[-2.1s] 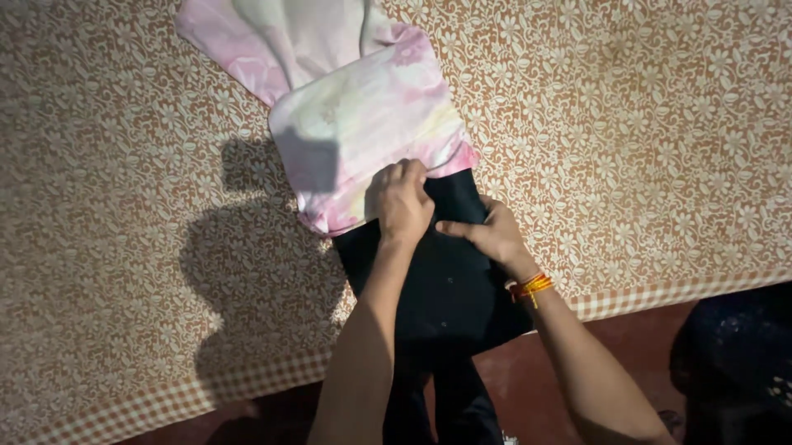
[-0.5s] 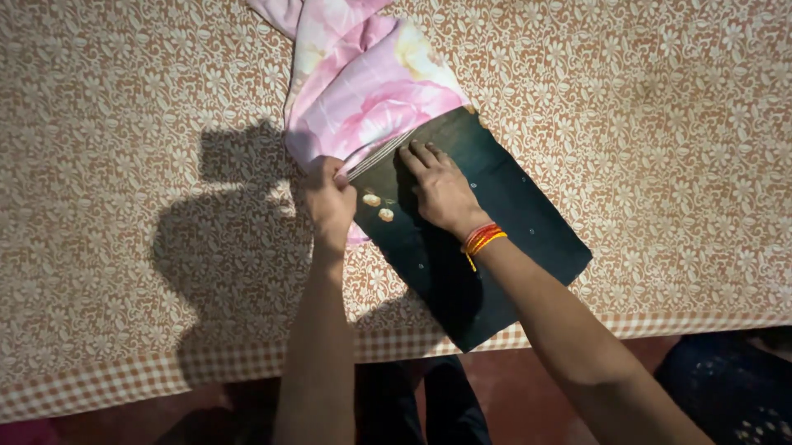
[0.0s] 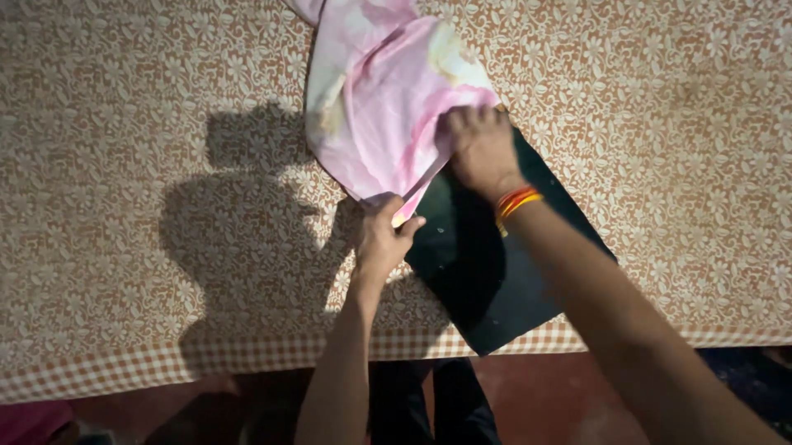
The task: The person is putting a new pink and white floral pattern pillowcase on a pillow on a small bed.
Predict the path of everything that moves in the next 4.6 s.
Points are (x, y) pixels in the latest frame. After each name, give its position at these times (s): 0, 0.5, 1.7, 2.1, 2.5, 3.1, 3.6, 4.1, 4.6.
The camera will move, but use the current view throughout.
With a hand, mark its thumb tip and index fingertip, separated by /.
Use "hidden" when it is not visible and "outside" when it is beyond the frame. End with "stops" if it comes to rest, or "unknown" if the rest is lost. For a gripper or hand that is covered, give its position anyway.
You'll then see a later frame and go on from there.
pink and white floral pillowcase: (386, 99) (402, 112) (371, 109) (364, 111) (370, 107) (373, 105) (381, 107) (380, 109) (390, 120)
left hand: (415, 214)/(403, 204) (409, 231)/(400, 222) (287, 160)/(286, 155) (460, 168)/(450, 131) (457, 187)/(459, 156) (452, 183)/(454, 179) (485, 177)/(484, 151) (478, 182)/(471, 177) (482, 166)/(492, 140)
right hand: (456, 160)/(457, 111) (503, 178)/(492, 158) (448, 110)/(453, 80) (467, 91)/(484, 90) (475, 116)/(487, 101) (482, 164)/(478, 122) (499, 171)/(508, 156) (496, 144)/(493, 115) (511, 189)/(506, 165)

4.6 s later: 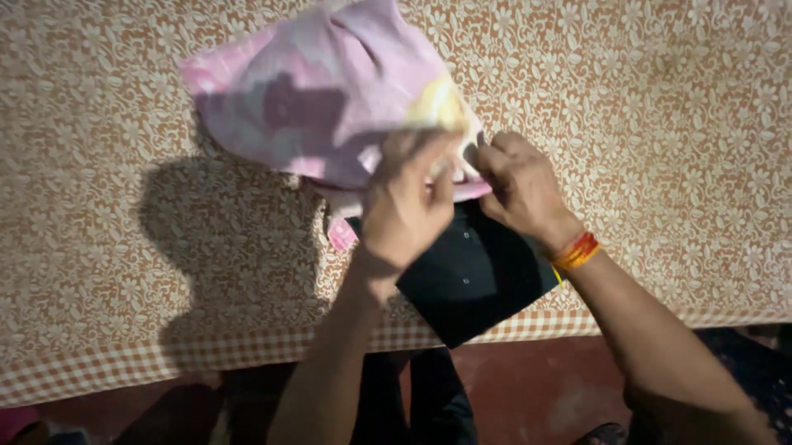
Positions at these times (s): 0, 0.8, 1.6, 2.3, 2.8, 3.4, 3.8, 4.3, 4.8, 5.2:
pink and white floral pillowcase: (340, 109) (344, 103) (379, 84) (376, 95) (356, 79) (361, 81) (376, 90) (373, 89) (393, 73) (461, 51)
dark green pillow: (470, 260) (473, 260) (464, 243) (455, 233) (434, 215) (442, 219) (454, 236) (461, 234) (495, 239) (505, 166)
left hand: (448, 163)/(458, 133) (467, 106)/(471, 96) (388, 197)/(383, 166) (354, 207)/(348, 183) (337, 247)/(334, 236) (399, 177)/(400, 152) (418, 196)/(418, 185) (474, 158)/(476, 126) (555, 112)/(527, 124) (474, 182)/(462, 158)
right hand: (484, 187)/(477, 160) (488, 217)/(481, 200) (501, 148)/(506, 136) (505, 163)/(508, 157) (486, 144)/(512, 137) (469, 130)/(460, 101) (488, 146)/(477, 132) (487, 161)/(511, 147) (511, 180)/(520, 145) (464, 219)/(495, 185)

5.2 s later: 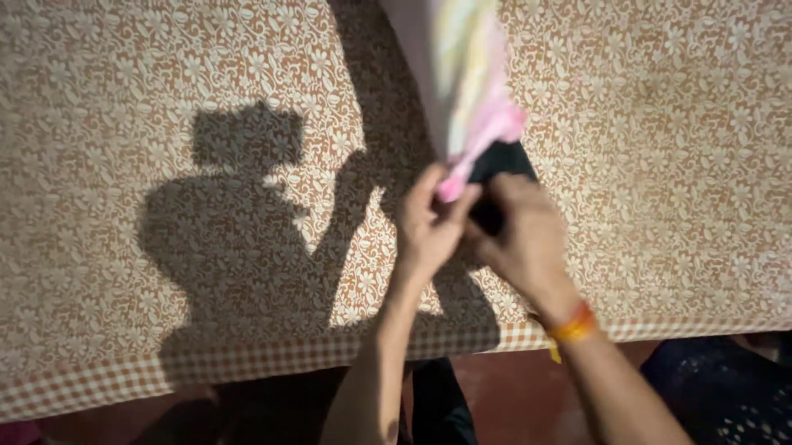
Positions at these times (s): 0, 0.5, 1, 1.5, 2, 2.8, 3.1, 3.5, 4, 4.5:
pink and white floral pillowcase: (460, 74) (357, 106) (355, 109) (356, 120) (368, 125) (377, 136) (376, 143) (364, 142) (365, 148) (376, 144)
dark green pillow: (501, 173) (422, 235) (425, 248) (438, 243) (438, 258) (441, 272) stops
left hand: (474, 189)/(463, 168) (353, 231)/(337, 213) (366, 222)/(364, 203) (367, 242)/(353, 228) (347, 255)/(336, 239) (330, 258)/(313, 247) (317, 206)/(294, 193) (299, 186)/(301, 183) (304, 184)/(306, 178) (317, 184)/(317, 182)
right hand: (466, 223)/(493, 191) (432, 194)/(421, 159) (424, 190)/(418, 183) (473, 165)/(468, 139) (504, 195)/(492, 179) (517, 210)/(506, 201) (474, 165)/(470, 135) (430, 153)/(419, 128) (396, 145)/(386, 132) (342, 151)/(316, 123)

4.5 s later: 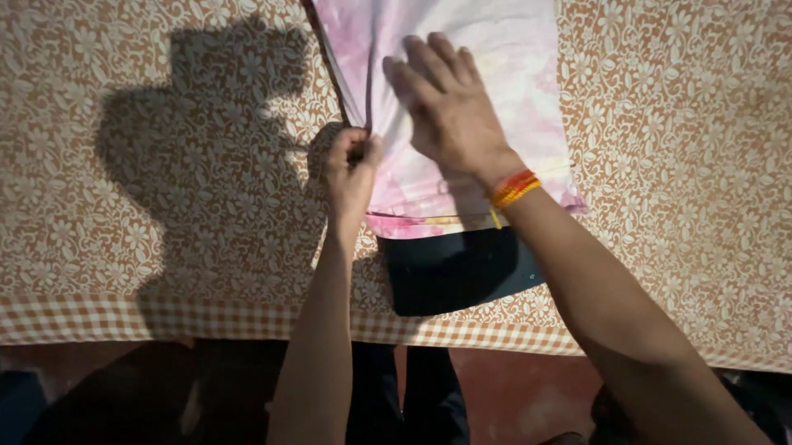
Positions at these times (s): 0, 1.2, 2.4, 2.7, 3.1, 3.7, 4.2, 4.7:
pink and white floral pillowcase: (458, 105) (454, 95) (449, 96) (439, 93) (442, 97) (451, 91) (440, 90) (440, 93)
dark green pillow: (458, 266) (458, 266) (458, 266) (458, 266) (458, 266) (476, 272) (478, 268) (464, 278)
left hand: (369, 140)/(369, 138) (368, 151)/(367, 142) (476, 125)/(490, 98) (494, 129)/(497, 93) (527, 86)/(539, 61) (500, 115)/(514, 108) (566, 103)/(569, 55) (545, 79)/(549, 64)
right hand: (419, 106)/(398, 63) (434, 152)/(420, 121) (545, 59)/(540, 59) (535, 85)/(538, 63) (558, 92)/(559, 98) (594, 67)/(562, 92) (534, 80)/(520, 65) (558, 92)/(553, 103)

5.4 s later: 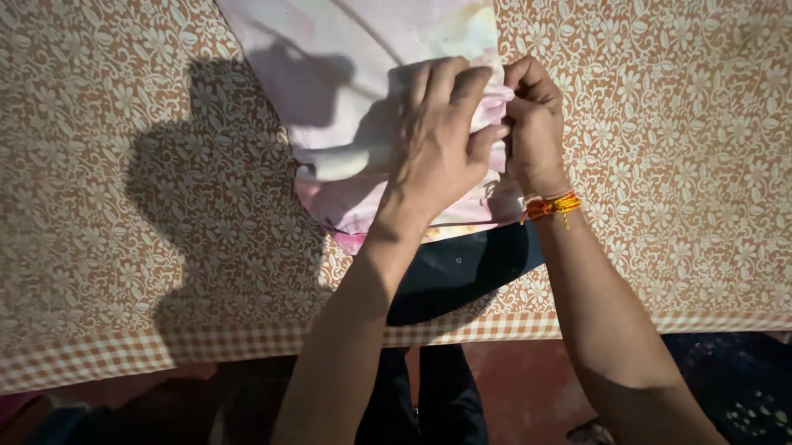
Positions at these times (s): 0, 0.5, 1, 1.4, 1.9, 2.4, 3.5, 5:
pink and white floral pillowcase: (377, 105) (388, 112) (395, 117) (406, 127) (409, 123) (409, 121) stops
dark green pillow: (458, 269) (457, 272) (443, 277) (443, 277) (443, 277) (443, 277) (443, 275) (450, 269)
left hand: (493, 125)/(487, 74) (456, 137)/(456, 121) (354, 124)/(349, 108) (289, 123)/(296, 133) (303, 147)/(305, 153) (279, 99)/(284, 115) (343, 138)/(345, 132) (314, 140)/(316, 148)
right hand: (502, 103)/(508, 90) (509, 94)/(512, 87) (378, 123)/(367, 59) (335, 130)/(321, 61) (309, 100)/(304, 82) (313, 156)/(296, 120) (303, 136)/(276, 97) (368, 132)/(360, 101)

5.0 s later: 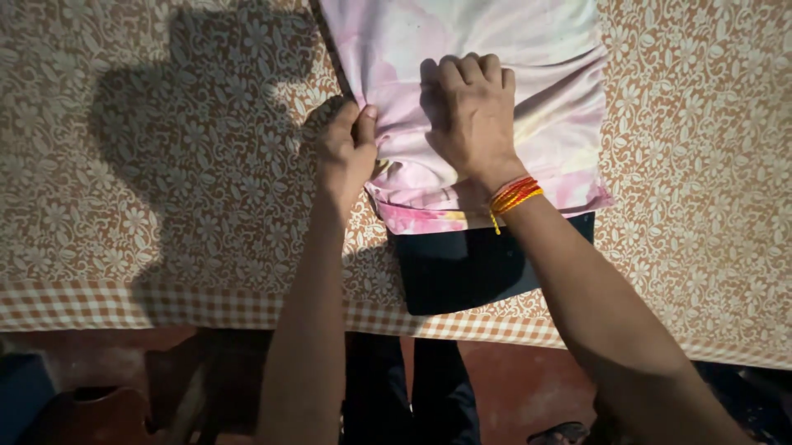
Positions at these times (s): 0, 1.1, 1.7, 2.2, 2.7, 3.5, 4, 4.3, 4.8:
pink and white floral pillowcase: (476, 101) (472, 85) (483, 88) (480, 100) (492, 95) (480, 107) (505, 109) (492, 109) (499, 110)
dark green pillow: (473, 266) (484, 260) (477, 262) (462, 268) (474, 265) (481, 276) (506, 291) (498, 278) (518, 283)
left hand: (368, 110)/(366, 118) (533, 197)/(546, 150) (545, 222)/(553, 206) (546, 264)/(550, 242) (429, 248)/(435, 234) (396, 216)/(402, 210) (451, 281)/(445, 248) (441, 263)/(405, 213) (453, 262)/(447, 254)
right hand: (432, 111)/(434, 76) (564, 171)/(560, 130) (583, 245)/(582, 177) (587, 239)/(579, 223) (538, 251)/(528, 216) (471, 250)/(467, 212) (519, 243)/(492, 199) (498, 277)/(468, 242) (478, 294)/(459, 229)

